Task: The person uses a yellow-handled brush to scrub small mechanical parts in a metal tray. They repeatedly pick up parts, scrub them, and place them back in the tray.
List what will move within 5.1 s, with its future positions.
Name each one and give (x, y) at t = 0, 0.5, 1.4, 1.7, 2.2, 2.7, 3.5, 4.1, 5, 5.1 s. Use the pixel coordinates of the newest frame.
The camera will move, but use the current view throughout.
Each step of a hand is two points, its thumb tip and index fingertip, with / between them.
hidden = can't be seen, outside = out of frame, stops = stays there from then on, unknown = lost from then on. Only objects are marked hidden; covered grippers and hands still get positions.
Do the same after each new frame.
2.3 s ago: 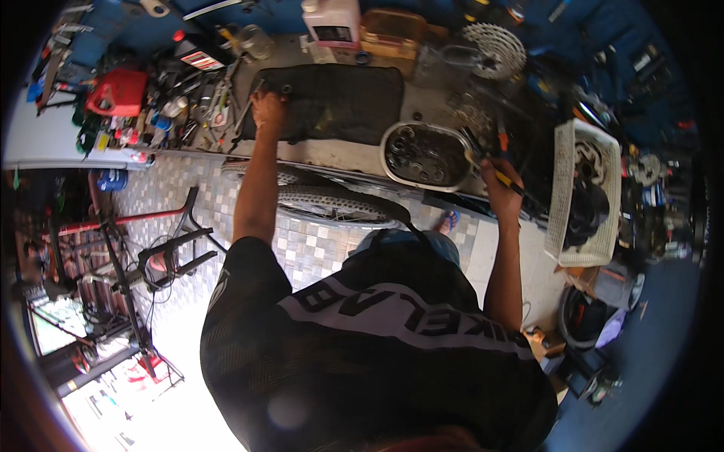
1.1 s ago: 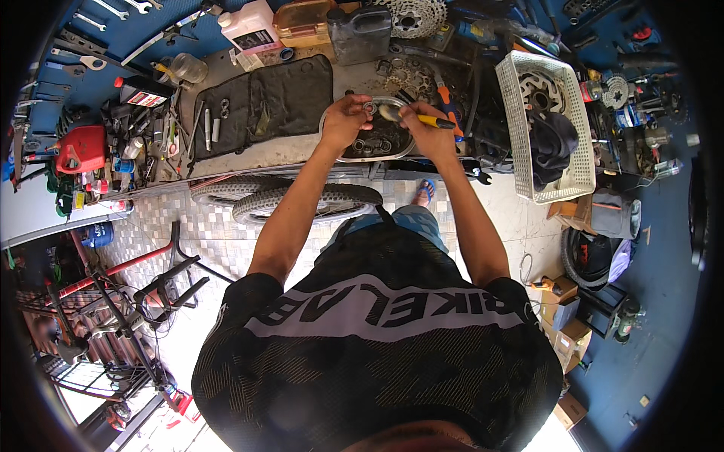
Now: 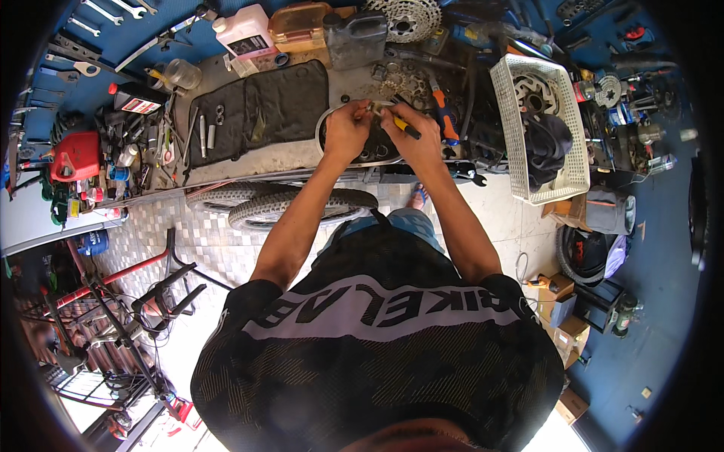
yellow-handled brush: (397, 121) (404, 137) (401, 128) (405, 133) (405, 135) (404, 124) (398, 131) (405, 127) (398, 120) (398, 119)
small silver ring bearing: (369, 110) (369, 112) (367, 121) (369, 127) (367, 122) (363, 118) (366, 116) (364, 112) stops
left hand: (368, 115)/(367, 102) (362, 113)/(363, 102) (363, 117)/(364, 114) (364, 120)/(366, 119) (361, 118)/(365, 112) (363, 125)/(360, 116) (365, 119)/(362, 110) stops
right hand: (385, 118)/(391, 113) (390, 134)/(394, 130) (385, 124)/(391, 121) (387, 132)/(391, 124) (389, 136)/(399, 131) (386, 119)/(388, 116) (382, 125)/(387, 119) (389, 121)/(393, 122) (380, 111)/(385, 114) (379, 112)/(387, 115)

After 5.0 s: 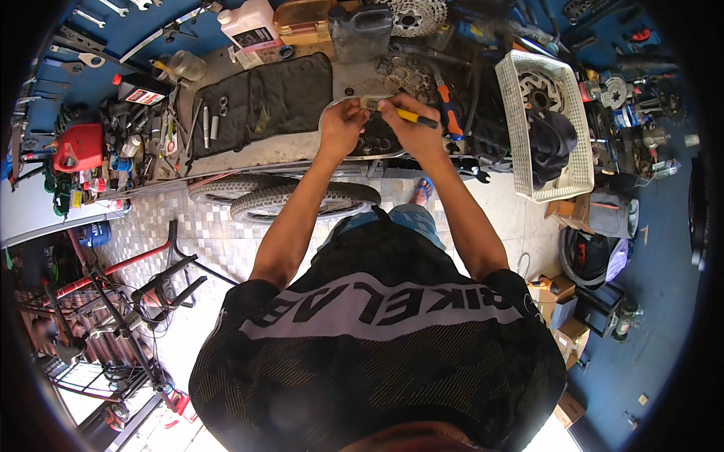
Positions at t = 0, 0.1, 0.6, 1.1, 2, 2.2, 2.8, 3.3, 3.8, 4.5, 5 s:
yellow-handled brush: (402, 113) (401, 113) (403, 117) (406, 130) (399, 110) (401, 111) (404, 139) (407, 120) (394, 126) (405, 132) (401, 118)
right hand: (383, 104)/(389, 107) (383, 105)/(390, 108) (387, 106)/(395, 110) (392, 131)/(401, 126) (381, 98)/(395, 106) (384, 98)/(397, 104) (394, 138)/(399, 130) (385, 117)/(390, 116) (380, 127)/(385, 118) (393, 131)/(398, 122) (383, 110)/(387, 107)

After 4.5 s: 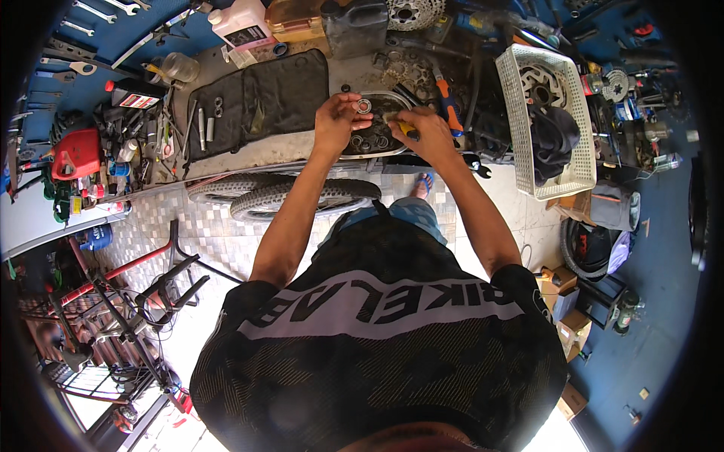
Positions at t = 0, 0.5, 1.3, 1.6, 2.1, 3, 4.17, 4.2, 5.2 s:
yellow-handled brush: (404, 128) (399, 114) (400, 129) (408, 109) (400, 111) (399, 109) (392, 116) (389, 115) (402, 111)
right hand: (392, 126)/(397, 117) (380, 106)/(385, 103) (388, 128)/(392, 119) (386, 103)/(389, 105) (381, 105)/(386, 103) (380, 105)/(383, 102) (375, 110)/(381, 103) (374, 110)/(379, 103) (382, 104)/(387, 102)

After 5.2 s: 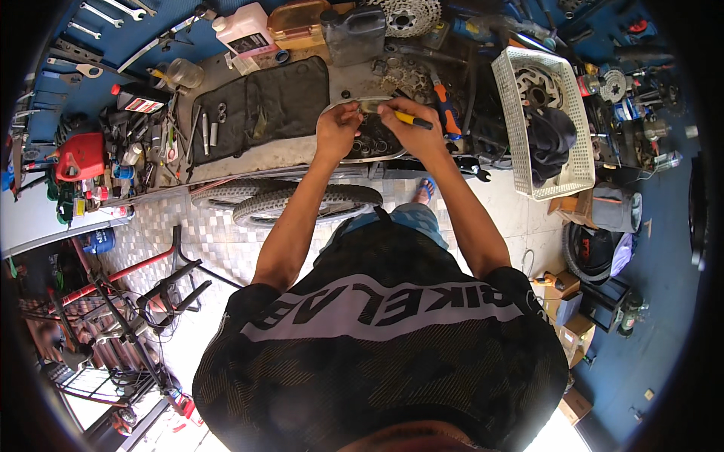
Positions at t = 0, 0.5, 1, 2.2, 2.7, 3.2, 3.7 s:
yellow-handled brush: (399, 115) (401, 117) (395, 128) (403, 116) (392, 122) (389, 123) (412, 123)
right hand: (379, 109)/(384, 107) (381, 111)/(384, 107) (382, 132)/(384, 122) (386, 113)/(390, 110) (378, 122)/(385, 114) (376, 121)/(384, 117) (392, 120)/(396, 115)

